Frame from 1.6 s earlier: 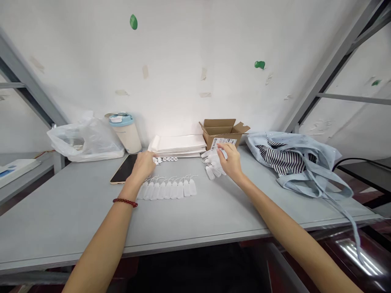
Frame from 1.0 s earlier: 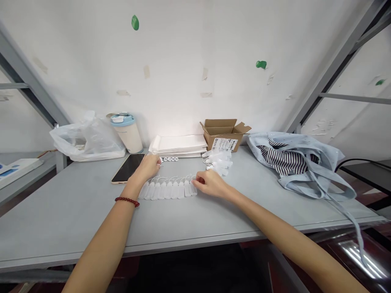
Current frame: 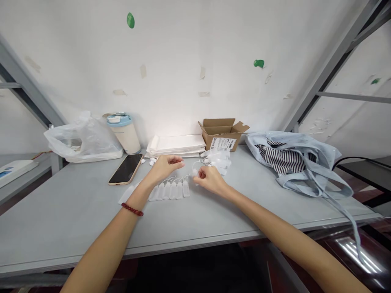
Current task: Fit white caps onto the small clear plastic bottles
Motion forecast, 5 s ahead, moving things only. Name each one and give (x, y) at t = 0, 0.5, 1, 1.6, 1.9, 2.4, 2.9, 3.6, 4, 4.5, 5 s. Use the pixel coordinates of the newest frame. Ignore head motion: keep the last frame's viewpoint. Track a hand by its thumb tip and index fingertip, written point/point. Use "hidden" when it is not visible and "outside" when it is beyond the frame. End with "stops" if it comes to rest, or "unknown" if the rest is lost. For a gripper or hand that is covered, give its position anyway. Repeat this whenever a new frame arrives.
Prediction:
small clear plastic bottle: (196, 173) (198, 170) (195, 167) (196, 169) (196, 170) (197, 170) (199, 170) (197, 165) (197, 164) (197, 165) (199, 166)
small white bottle cap: (183, 164) (190, 163) (190, 164) (191, 166) (192, 167) (193, 167) (193, 169) (191, 165) stops
left hand: (185, 164)/(183, 163) (192, 163)/(191, 162) (193, 164)/(192, 161) (194, 166)/(193, 165) (194, 167)/(194, 168) (194, 166)/(194, 170) (196, 170)/(196, 175) (195, 164)/(192, 171) (194, 163)/(194, 167) (193, 162)/(188, 175) (193, 167)/(192, 176)
right hand: (195, 179)/(201, 181) (195, 174)/(195, 172) (194, 173)/(193, 176) (194, 171)/(193, 172) (194, 171)/(196, 169) (196, 166)/(197, 171) (197, 164)/(200, 168) (200, 164)/(199, 170) (199, 163)/(199, 168) (199, 164)/(197, 167) (200, 160)/(211, 170)

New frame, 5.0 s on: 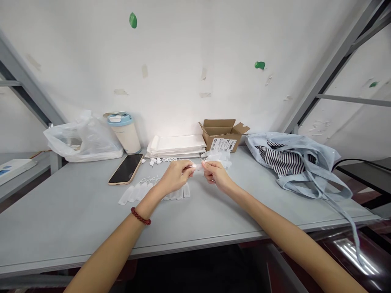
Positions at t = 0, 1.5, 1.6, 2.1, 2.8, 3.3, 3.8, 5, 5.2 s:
small clear plastic bottle: (200, 167) (221, 155) hidden hidden hidden hidden hidden hidden hidden
small clear plastic bottle: (186, 190) (186, 190) (186, 190) (186, 190) (191, 183) (195, 175) (197, 177) (198, 171) (198, 171)
small white bottle cap: (194, 166) (217, 150) hidden hidden hidden hidden hidden hidden hidden
small white bottle cap: hidden hidden hidden (158, 165) (173, 164) (186, 162) (194, 167) stops
left hand: (194, 167)/(193, 176) (149, 160)/(155, 156) (149, 162)/(155, 158) (156, 169)/(159, 169) (176, 164)/(173, 169) (187, 159)/(187, 164) (195, 163)/(195, 169) (195, 168)/(195, 171) (195, 172)/(196, 169)
right hand: (201, 161)/(212, 170) (217, 151)/(216, 149) (206, 160)/(206, 163) (186, 188)/(191, 187) (193, 187)/(200, 188) (195, 174)/(196, 181) (201, 179)/(197, 183) (197, 163)/(199, 175) (197, 162)/(199, 176)

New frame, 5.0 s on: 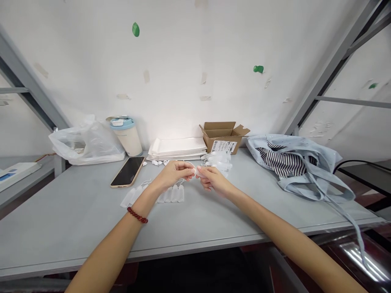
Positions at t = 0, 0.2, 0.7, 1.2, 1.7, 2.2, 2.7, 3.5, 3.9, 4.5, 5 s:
small clear plastic bottle: (199, 173) (199, 173) (199, 173) (199, 174) (196, 169) (197, 169) (198, 168) (200, 170) (199, 171) (200, 174) (206, 162)
small white bottle cap: (194, 171) (194, 171) (194, 171) (194, 173) (190, 168) (192, 168) (192, 168) (195, 170) (194, 171) (194, 175) (201, 159)
left hand: (196, 171)/(196, 173) (196, 175)/(197, 171) (196, 173)/(196, 168) (197, 175)/(198, 174) (193, 165)/(191, 170) (195, 169)/(194, 169) (195, 166)/(192, 177) (198, 172)/(194, 178) (197, 172)/(192, 183) (199, 177)/(184, 184) (175, 164)/(177, 163)
right hand: (197, 166)/(200, 178) (198, 165)/(200, 178) (199, 164)/(199, 179) (198, 166)/(200, 181) (197, 169)/(196, 171) (199, 165)/(205, 175) (199, 169)/(196, 168) (200, 165)/(209, 175) (198, 168)/(197, 172) (199, 168)/(208, 178) (206, 161)/(204, 164)

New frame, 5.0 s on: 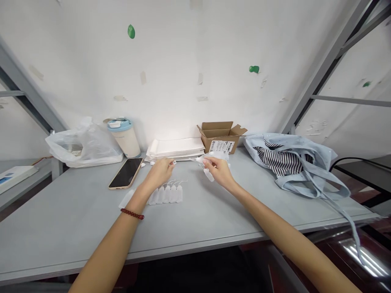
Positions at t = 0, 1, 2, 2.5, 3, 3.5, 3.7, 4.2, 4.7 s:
small clear plastic bottle: (204, 162) (189, 171) (189, 171) hidden hidden hidden hidden hidden hidden
small clear plastic bottle: (179, 194) (179, 194) (193, 192) (194, 179) (193, 177) (196, 177) (198, 177) (195, 174) (195, 170)
small white bottle cap: (199, 160) (191, 167) (191, 167) hidden hidden hidden hidden hidden hidden
small white bottle cap: hidden hidden (165, 171) (180, 175) (187, 173) (191, 175) (193, 174) (191, 173) (191, 169)
left hand: (173, 165)/(176, 164) (163, 168)/(169, 167) (166, 172)/(165, 174) (182, 177)/(181, 181) (190, 175)/(193, 176) (196, 179)/(196, 182) (198, 179)/(198, 180) (195, 174)/(194, 178) (195, 169)/(192, 169)
right hand: (204, 161)/(203, 165) (184, 195)/(177, 194) (195, 194)/(201, 195) (195, 184)/(199, 185) (193, 177)/(196, 186) (199, 175)/(198, 182) (201, 174)/(199, 181) (195, 169)/(197, 172) (196, 168)/(200, 176)

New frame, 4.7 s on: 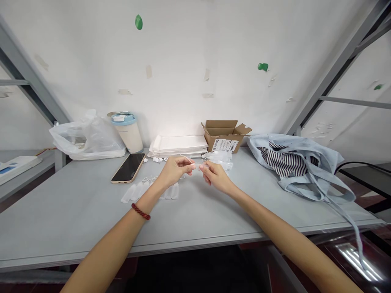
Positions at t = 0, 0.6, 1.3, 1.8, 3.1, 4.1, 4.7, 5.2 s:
small clear plastic bottle: (199, 167) (199, 168) (200, 169) (199, 166) (207, 161) hidden hidden (207, 169)
small white bottle cap: (194, 166) (194, 167) (195, 168) (194, 165) (202, 158) hidden hidden (205, 164)
left hand: (198, 167)/(195, 166) (198, 166)/(194, 174) (198, 167)/(194, 175) (197, 164)/(194, 173) (183, 164)/(187, 162) (195, 171)/(198, 170) (169, 161)/(176, 159) (172, 164)/(181, 162)
right hand: (200, 165)/(203, 174) (201, 163)/(206, 176) (201, 162)/(203, 176) (201, 165)/(198, 168) (209, 157)/(209, 167) (201, 167)/(200, 165) (202, 173)/(197, 176) (181, 192)/(172, 189)

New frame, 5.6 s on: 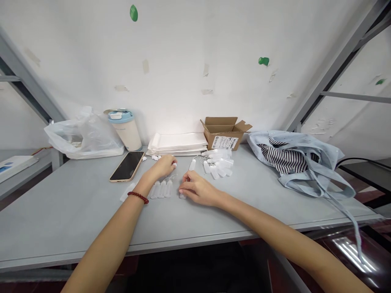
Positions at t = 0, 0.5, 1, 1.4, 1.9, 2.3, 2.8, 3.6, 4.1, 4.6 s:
small clear plastic bottle: (183, 191) (191, 192) (195, 184) (195, 175) (200, 167) (196, 167) (196, 169) (199, 165) stops
small white bottle cap: (175, 164) (178, 162) (182, 163) (182, 158) (185, 160) (190, 165) (191, 168) (194, 164) stops
left hand: (175, 165)/(177, 167) (179, 163)/(179, 163) (185, 164)/(184, 165) (185, 158)/(184, 158) (188, 159)/(188, 162) (193, 165)/(194, 171) (195, 169)/(194, 176) (197, 163)/(193, 174) (197, 162)/(193, 171) (199, 164)/(196, 171)
right hand: (182, 192)/(180, 194) (194, 195)/(188, 199) (195, 190)/(194, 182) (196, 177)/(195, 179) (199, 164)/(195, 169) (198, 166)/(194, 167) (199, 168)/(195, 166) (201, 163)/(199, 163) (199, 164)/(198, 162) (203, 160)/(203, 168)

